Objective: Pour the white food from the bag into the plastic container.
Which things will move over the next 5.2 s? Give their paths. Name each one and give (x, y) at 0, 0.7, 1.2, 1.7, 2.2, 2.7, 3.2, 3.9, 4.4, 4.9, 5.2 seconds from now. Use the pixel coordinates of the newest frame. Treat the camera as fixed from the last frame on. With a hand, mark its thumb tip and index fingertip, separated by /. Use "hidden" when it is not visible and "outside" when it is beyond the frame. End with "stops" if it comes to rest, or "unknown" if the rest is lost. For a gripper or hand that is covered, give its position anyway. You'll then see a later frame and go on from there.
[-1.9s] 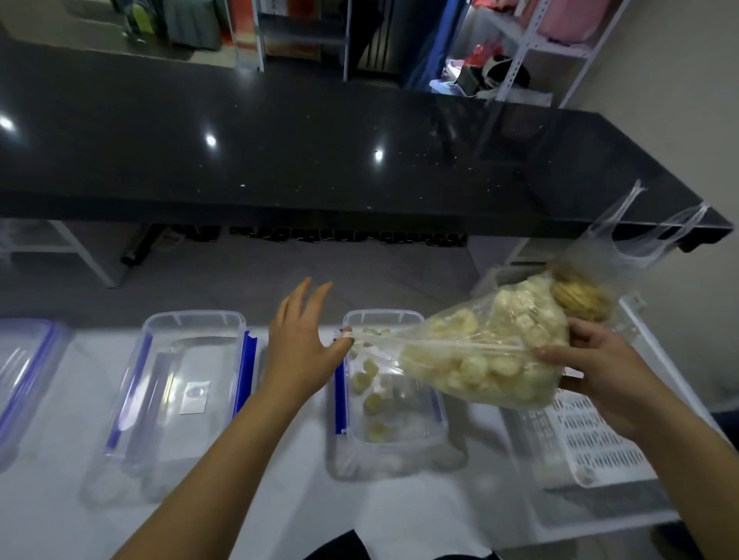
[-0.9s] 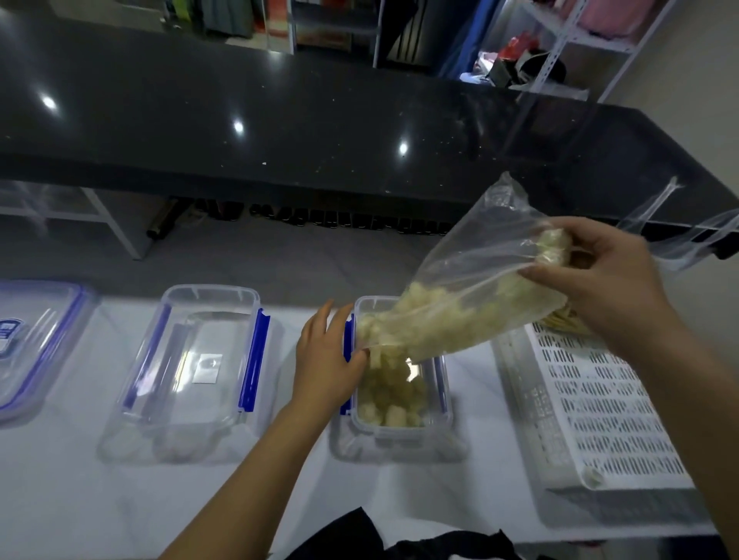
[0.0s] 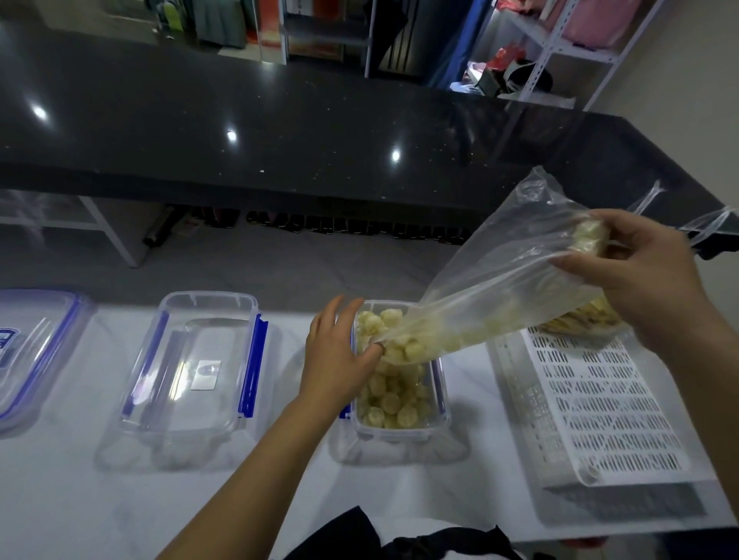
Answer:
clear plastic bag for white food: (502, 277) (523, 270) (449, 326) (438, 322) (446, 304) (519, 320) (737, 393) (640, 407) (630, 410) (607, 398) (607, 398)
left hand: (378, 338)/(360, 295) (401, 355)/(386, 307) (447, 273)/(445, 239) (409, 240)/(415, 239) (399, 247)/(404, 228) (460, 288)/(476, 285) (661, 340)/(673, 297) (635, 410)/(621, 361) (616, 409)/(606, 353) (395, 372)/(350, 341) (371, 331)/(364, 337)
right hand: (550, 260)/(562, 220) (564, 255)/(585, 209) (477, 301)/(482, 250) (486, 307)/(490, 267) (536, 284)/(533, 276) (636, 282)/(639, 273) outside (640, 406)/(625, 363) (634, 414)/(606, 374) (498, 385)/(476, 328) (444, 328)/(437, 348)

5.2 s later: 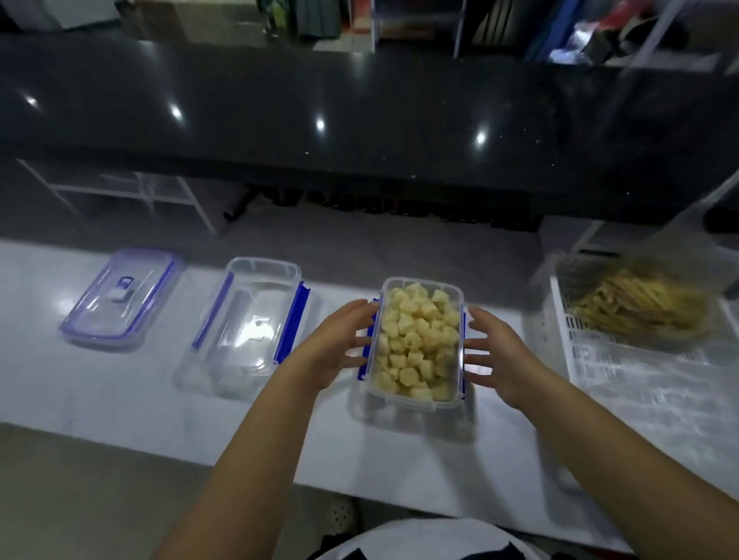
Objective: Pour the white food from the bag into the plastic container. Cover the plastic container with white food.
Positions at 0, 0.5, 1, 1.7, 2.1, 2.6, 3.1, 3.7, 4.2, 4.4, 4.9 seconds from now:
clear plastic container with blue latches: (417, 344) (408, 383) (418, 350) (430, 359) stops
clear lid with blue rim and label: (121, 294) (121, 294) (121, 294) (121, 294) (121, 294) (121, 294) (117, 288) (221, 328) (392, 398) (424, 388) (430, 349)
left hand: (384, 301)/(383, 309) (369, 306)/(378, 335) (389, 297)/(394, 316) (411, 304)/(419, 325) (376, 373)/(354, 306) (147, 341)/(104, 307) (149, 319)/(113, 280) (205, 415)/(232, 310) (334, 395)/(355, 358) (367, 395)/(379, 355) (392, 353)/(395, 325)
right hand: (463, 308)/(454, 328) (449, 334)/(440, 355) (455, 313)/(446, 334) (486, 319)/(470, 342) (427, 361)/(433, 311) (222, 391)/(245, 333) (193, 396)/(225, 351) (231, 353)/(279, 324) (439, 423)/(468, 386) (460, 402)/(475, 364) (466, 359)/(471, 330)

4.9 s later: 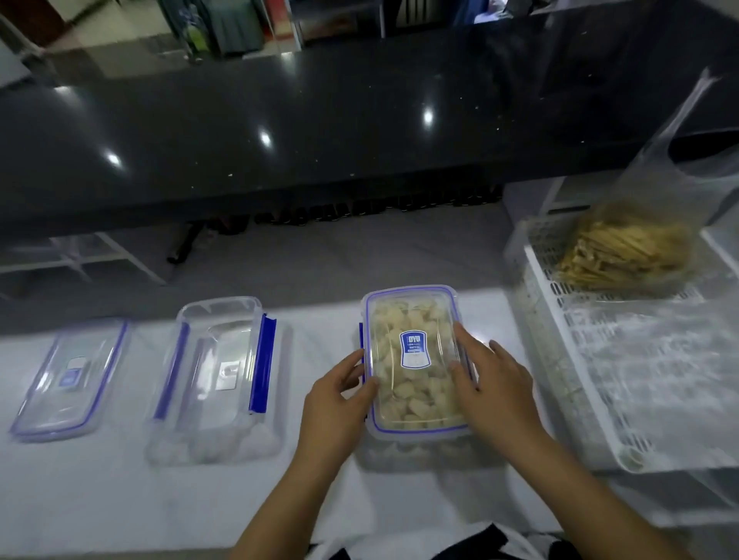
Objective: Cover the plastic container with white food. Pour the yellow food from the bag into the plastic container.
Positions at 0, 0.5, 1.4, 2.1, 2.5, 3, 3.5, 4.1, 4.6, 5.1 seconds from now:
clear plastic container with blue latches: (416, 369) (416, 369) (412, 369) (417, 368) (419, 369) (421, 372) (423, 362) (430, 349) (444, 319) (444, 319)
clear lid with blue rim and label: (416, 359) (417, 359) (413, 360) (415, 358) (418, 360) (420, 363) (421, 354) (430, 342) (440, 310) (440, 310)
clear plastic bag for yellow food: (633, 233) (633, 233) (633, 233) (633, 233) (633, 233) (633, 233) (633, 233) (633, 233) (633, 233) (619, 249)
left hand: (375, 373)/(371, 342) (378, 377)/(343, 334) (379, 358)/(366, 330) (384, 377)/(364, 338) (383, 377)/(365, 338) (382, 375)/(362, 335) (386, 363)/(367, 324) (414, 322)/(398, 266) (593, 188)/(601, 112) (529, 230)/(540, 125)
right hand: (457, 359)/(455, 325) (410, 360)/(422, 302) (392, 355)/(393, 316) (461, 358)/(466, 329) (452, 368)/(449, 343) (450, 363)/(450, 326) (457, 351)/(455, 316) (585, 266)/(616, 208) outside (658, 124)/(670, 131)

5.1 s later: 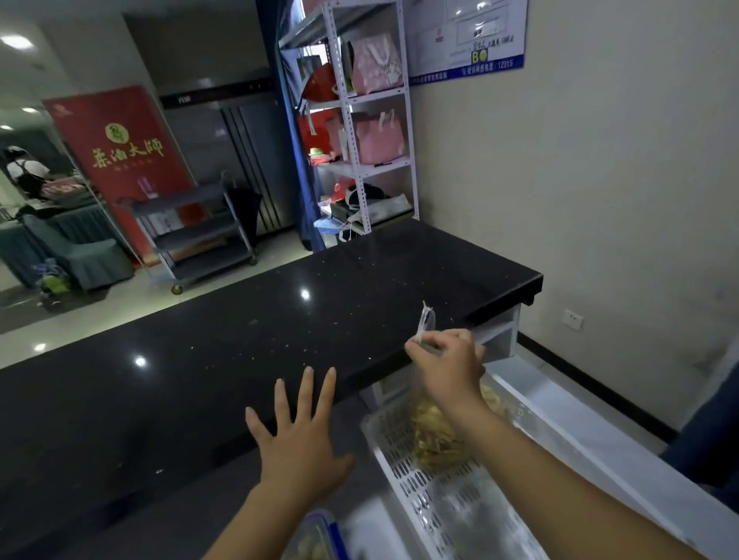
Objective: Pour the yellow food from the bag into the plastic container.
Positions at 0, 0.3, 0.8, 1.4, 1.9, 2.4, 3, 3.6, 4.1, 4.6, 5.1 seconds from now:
clear plastic bag for yellow food: (445, 421) (446, 408) (402, 488) outside outside outside outside outside outside outside outside
left hand: (358, 448)/(324, 365) (345, 408)/(320, 347) (368, 363)/(291, 256) outside outside outside outside outside outside outside outside
right hand: (403, 340)/(413, 344) (420, 314)/(417, 318) (346, 264)/(342, 365) outside outside outside outside outside outside outside outside

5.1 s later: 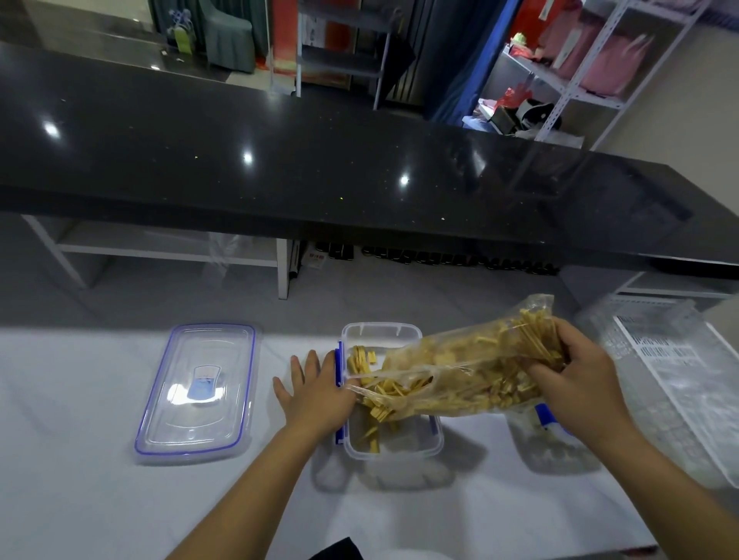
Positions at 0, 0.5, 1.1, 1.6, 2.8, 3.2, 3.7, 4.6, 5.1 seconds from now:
clear plastic bag for yellow food: (468, 367) (465, 365) (467, 358) (462, 351) (416, 352) (418, 347) (419, 349) (423, 331) (443, 268)
left hand: (358, 372)/(331, 346) (357, 364)/(328, 332) (353, 363)/(343, 332) (356, 371)/(353, 337) (437, 309)/(434, 286) (412, 283)/(417, 283) (384, 272)/(391, 270) (378, 327)/(378, 310) (385, 307)/(389, 306)
right hand: (521, 361)/(517, 334) (522, 354)/(513, 328) (521, 346)/(515, 324) (525, 337)/(514, 309) (445, 315)/(432, 300) (440, 324)/(433, 308) (485, 335)/(483, 337) (473, 321)/(494, 289) (469, 321)/(461, 319)

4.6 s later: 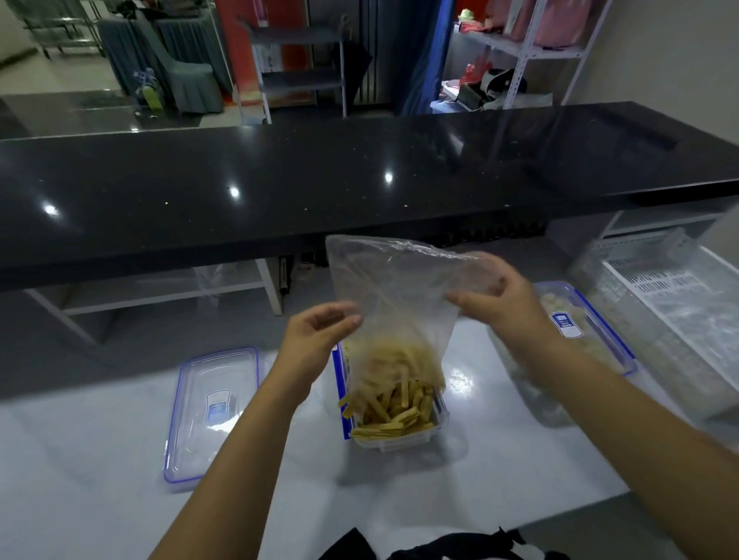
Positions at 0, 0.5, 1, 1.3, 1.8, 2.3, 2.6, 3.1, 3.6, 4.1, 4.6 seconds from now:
clear plastic bag for yellow food: (395, 312) (400, 249) (405, 218) (412, 270) (460, 273) outside outside (725, 344) (738, 337) (688, 321) (688, 321)
left hand: (359, 318)/(358, 303) (358, 298)/(362, 296) (347, 280)/(354, 274) (361, 307)/(362, 309) (402, 317)/(400, 299) (669, 356)/(689, 331) outside outside/(708, 290) outside/(697, 292) (605, 446)/(533, 378) outside/(334, 512)
right hand: (444, 293)/(461, 259) (446, 295)/(438, 295) (469, 245)/(460, 245) (458, 301)/(454, 300) (518, 301)/(523, 315) outside outside (730, 327)/(714, 297) outside/(719, 291) (619, 421)/(593, 350) (488, 518)/(486, 456)

